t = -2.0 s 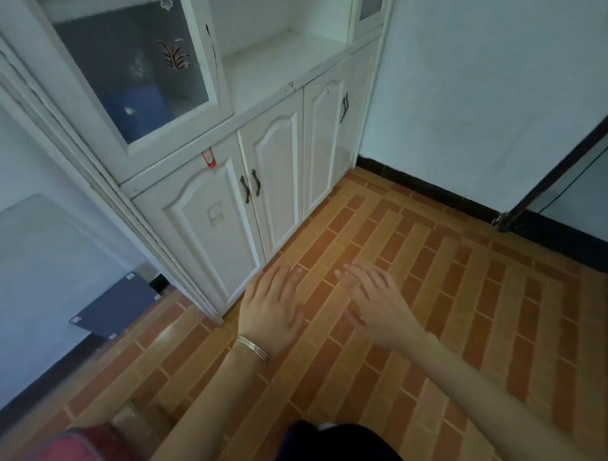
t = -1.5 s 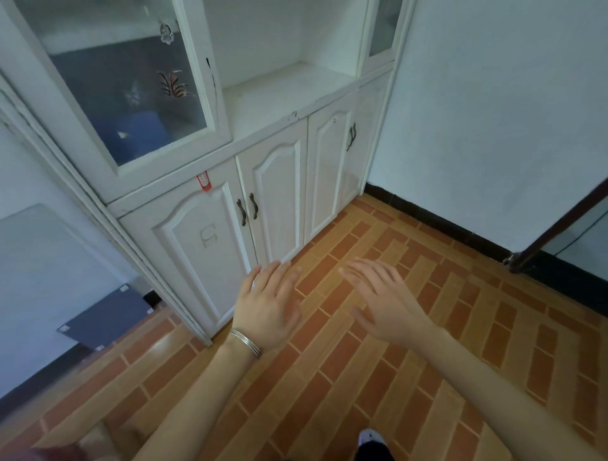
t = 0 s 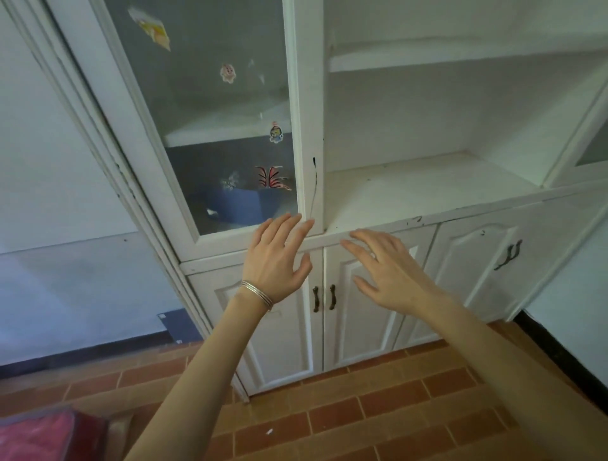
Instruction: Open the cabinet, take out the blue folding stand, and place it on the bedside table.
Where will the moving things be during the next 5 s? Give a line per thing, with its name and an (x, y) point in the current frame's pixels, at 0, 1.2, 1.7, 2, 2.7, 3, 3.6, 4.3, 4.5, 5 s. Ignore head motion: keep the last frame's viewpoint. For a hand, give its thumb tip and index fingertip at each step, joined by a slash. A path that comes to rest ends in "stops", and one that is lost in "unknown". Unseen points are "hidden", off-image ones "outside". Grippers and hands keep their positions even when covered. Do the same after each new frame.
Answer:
white glass-paneled cabinet door: (219, 109) (219, 109) (219, 109) outside outside outside hidden hidden hidden hidden
left hand: (308, 251)/(307, 221) (317, 65)/(316, 35) outside outside outside outside unknown
right hand: (352, 277)/(346, 239) (365, 87)/(351, 51) outside outside (378, 14)/outside (371, 10)/outside (334, 41)/outside (105, 57)/outside (122, 62)/outside (300, 252)/(267, 196)

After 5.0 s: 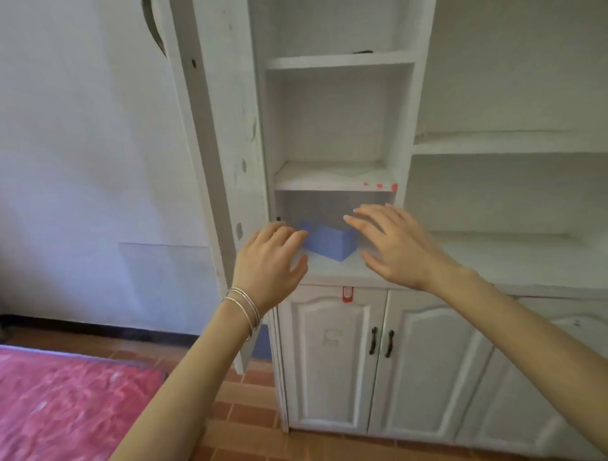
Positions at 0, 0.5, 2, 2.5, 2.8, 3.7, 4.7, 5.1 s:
blue L-shaped folding stand: (329, 241) (329, 241) (337, 247) (339, 277) (361, 312) outside hidden hidden
left hand: (301, 255)/(300, 238) (322, 280)/(314, 270) (322, 251)/(321, 234) (310, 272)/(320, 266) (319, 300)/(324, 308) outside unknown
right hand: (364, 250)/(352, 218) (366, 275)/(358, 259) (354, 246)/(349, 242) (360, 260)/(360, 265) (372, 292)/(369, 290) outside unknown

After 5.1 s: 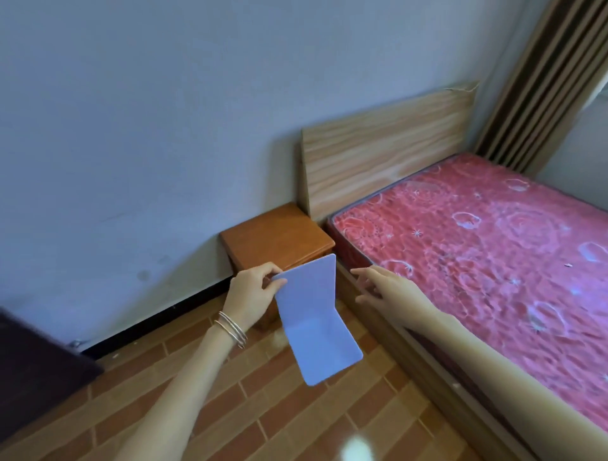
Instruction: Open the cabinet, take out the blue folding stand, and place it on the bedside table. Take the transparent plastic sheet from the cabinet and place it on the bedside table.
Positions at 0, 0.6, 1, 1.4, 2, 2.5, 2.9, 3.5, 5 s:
blue L-shaped folding stand: (315, 318) (258, 243) (243, 223) (242, 215) (233, 218) (230, 215) (235, 227) (229, 221) (223, 169)
left hand: (284, 279)/(284, 280) (238, 219)/(237, 221) (230, 204)/(230, 206) (232, 201)/(232, 202) (223, 211)/(226, 207) (215, 216)/(210, 212) (240, 245)/(246, 239) (237, 241)/(242, 234) (271, 181)/(279, 182)
right hand: (356, 297)/(350, 269) (297, 256)/(286, 236) (272, 228)/(268, 209) (273, 206)/(268, 192) (258, 200)/(255, 189) (249, 207)/(248, 198) (255, 217)/(254, 209) (253, 219)/(254, 212) (293, 195)/(302, 185)

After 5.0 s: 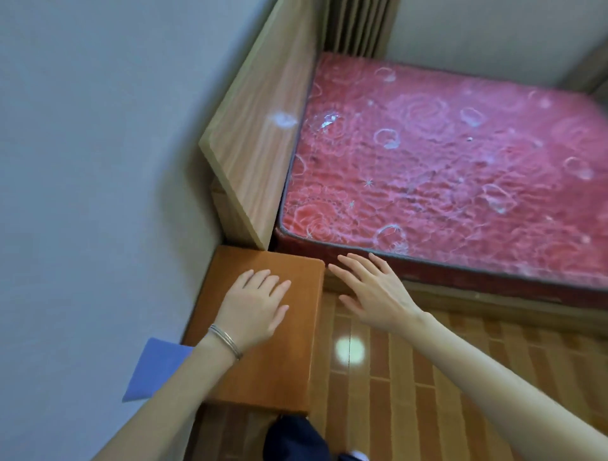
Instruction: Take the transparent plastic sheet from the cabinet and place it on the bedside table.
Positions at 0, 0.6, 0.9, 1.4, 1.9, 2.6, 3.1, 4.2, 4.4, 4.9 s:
left hand: (285, 305)/(283, 286) outside outside outside unknown
right hand: (342, 299)/(334, 266) outside outside unknown

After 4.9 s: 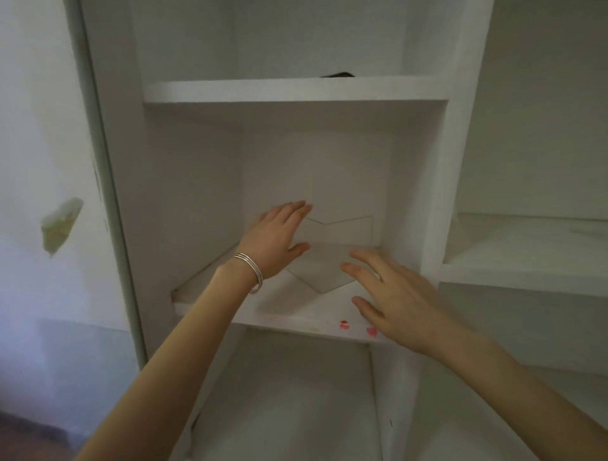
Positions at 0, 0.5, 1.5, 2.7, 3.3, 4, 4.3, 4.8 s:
transparent bent plastic sheet: (328, 252) (314, 257) outside hidden hidden hidden hidden hidden
left hand: (306, 242)/(306, 204) (291, 247)/(291, 242) outside unknown
right hand: (354, 298)/(346, 267) (347, 281)/(336, 245) outside unknown

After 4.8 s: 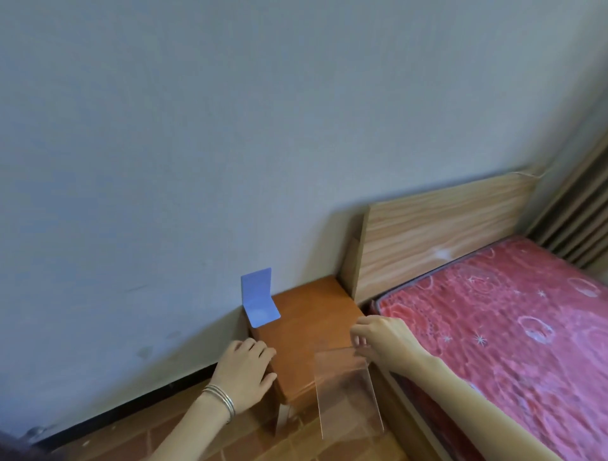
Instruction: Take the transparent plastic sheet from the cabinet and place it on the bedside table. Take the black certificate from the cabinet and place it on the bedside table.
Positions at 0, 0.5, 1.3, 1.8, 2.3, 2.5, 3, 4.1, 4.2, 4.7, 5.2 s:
transparent bent plastic sheet: (346, 390) (316, 285) (270, 283) (269, 296) (261, 296) (260, 295) (260, 296) (273, 257) (273, 257) hidden hidden
left hand: (273, 376)/(268, 366) (271, 322)/(265, 310) (264, 323)/(259, 315) (263, 331)/(260, 317) (258, 327)/(254, 315) (257, 327)/(251, 314) (254, 338)/(251, 324) (346, 262)/(350, 259) (353, 276)/(359, 271) (466, 425)/(480, 428) unknown
right hand: (350, 347)/(354, 344) (319, 274)/(321, 275) (276, 278)/(276, 279) (294, 326)/(288, 316) (284, 332)/(278, 321) (282, 333)/(277, 321) (284, 334)/(277, 321) (361, 278)/(368, 270) (372, 294)/(380, 287) outside unknown

